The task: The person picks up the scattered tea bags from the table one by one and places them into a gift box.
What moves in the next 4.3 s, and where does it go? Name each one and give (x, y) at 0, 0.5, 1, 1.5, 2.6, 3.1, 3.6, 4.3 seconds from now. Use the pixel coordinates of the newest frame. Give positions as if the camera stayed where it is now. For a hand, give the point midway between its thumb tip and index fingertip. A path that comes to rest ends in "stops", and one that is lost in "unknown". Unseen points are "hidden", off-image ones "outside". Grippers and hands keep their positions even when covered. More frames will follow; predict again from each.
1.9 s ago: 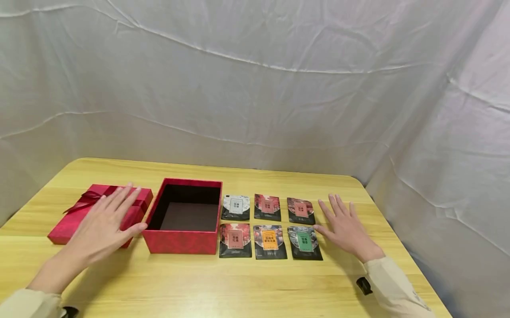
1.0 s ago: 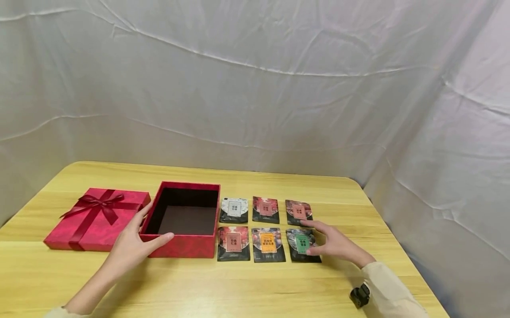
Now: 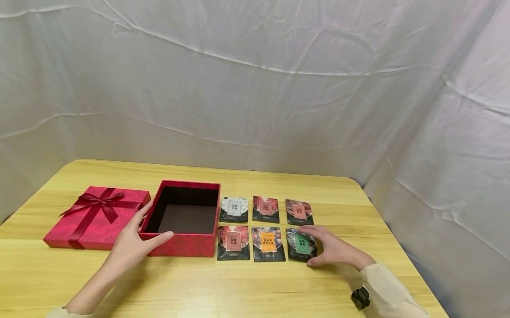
green-label tea bag: (302, 245) (301, 240) (296, 235) (287, 228) (270, 212) (261, 203) (247, 194) (221, 194)
right hand: (304, 246) (302, 241) (297, 236) (288, 227) (273, 211) (263, 201) (250, 194) (224, 192)

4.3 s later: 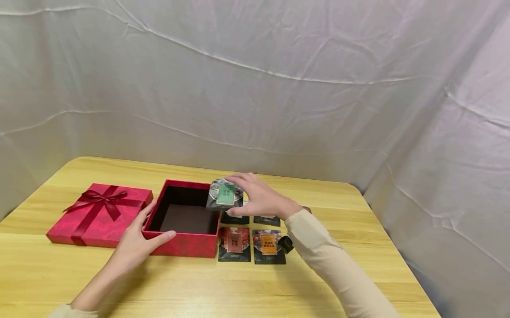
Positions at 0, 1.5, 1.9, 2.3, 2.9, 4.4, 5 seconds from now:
green-label tea bag: (225, 195) (182, 202) (179, 208) (177, 214) (180, 223) stops
right hand: (227, 194) (183, 200) (179, 207) (177, 213) (176, 211) (274, 199) (299, 212)

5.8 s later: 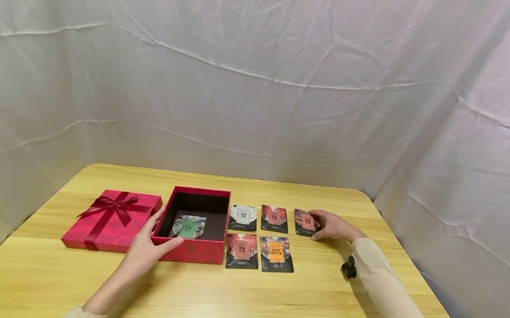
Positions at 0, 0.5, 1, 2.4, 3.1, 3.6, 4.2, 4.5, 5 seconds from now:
red-label tea bag: (307, 223) (306, 222) (300, 220) (271, 209) (252, 208) (237, 200) (214, 205) (207, 209) (202, 212)
right hand: (311, 225) (310, 223) (304, 221) (274, 209) (255, 208) (240, 202) (217, 207) (211, 210) (205, 211)

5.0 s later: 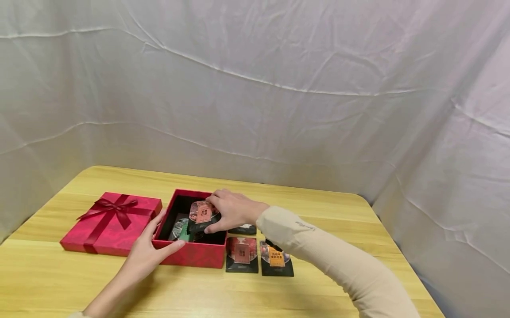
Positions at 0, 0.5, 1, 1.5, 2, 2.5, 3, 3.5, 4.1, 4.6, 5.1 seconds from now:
red-label tea bag: (203, 216) (201, 218) (201, 230) stops
right hand: (207, 214) (204, 218) (205, 208) (220, 208) (244, 221) (262, 240) (278, 252) (281, 259) (281, 258) (284, 257) (283, 251)

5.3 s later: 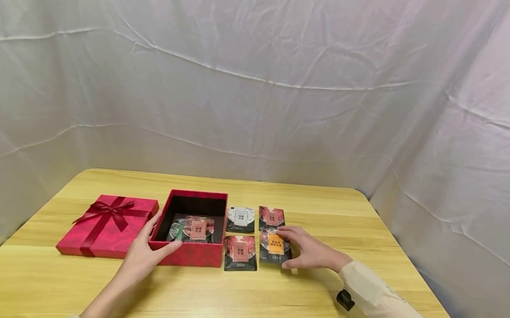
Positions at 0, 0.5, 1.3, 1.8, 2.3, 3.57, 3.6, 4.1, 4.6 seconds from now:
orange-label tea bag: (276, 246) (271, 238) (252, 222) (242, 215) (230, 209) (199, 210) (199, 210) (193, 216) (189, 220)
right hand: (280, 248) (275, 239) (258, 224) (247, 216) (235, 211) (204, 210) (204, 211) (197, 215) (192, 219)

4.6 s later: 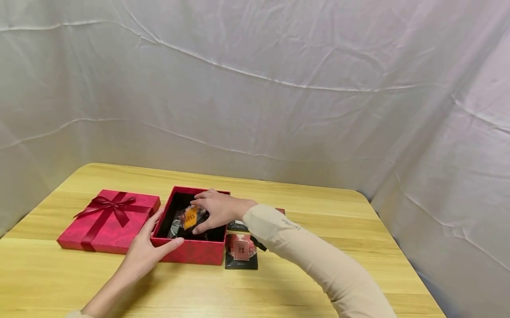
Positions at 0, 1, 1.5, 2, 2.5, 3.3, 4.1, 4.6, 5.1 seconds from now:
orange-label tea bag: (191, 218) (192, 229) stops
right hand: (194, 217) (231, 196) (257, 204) (273, 212) (277, 219) stops

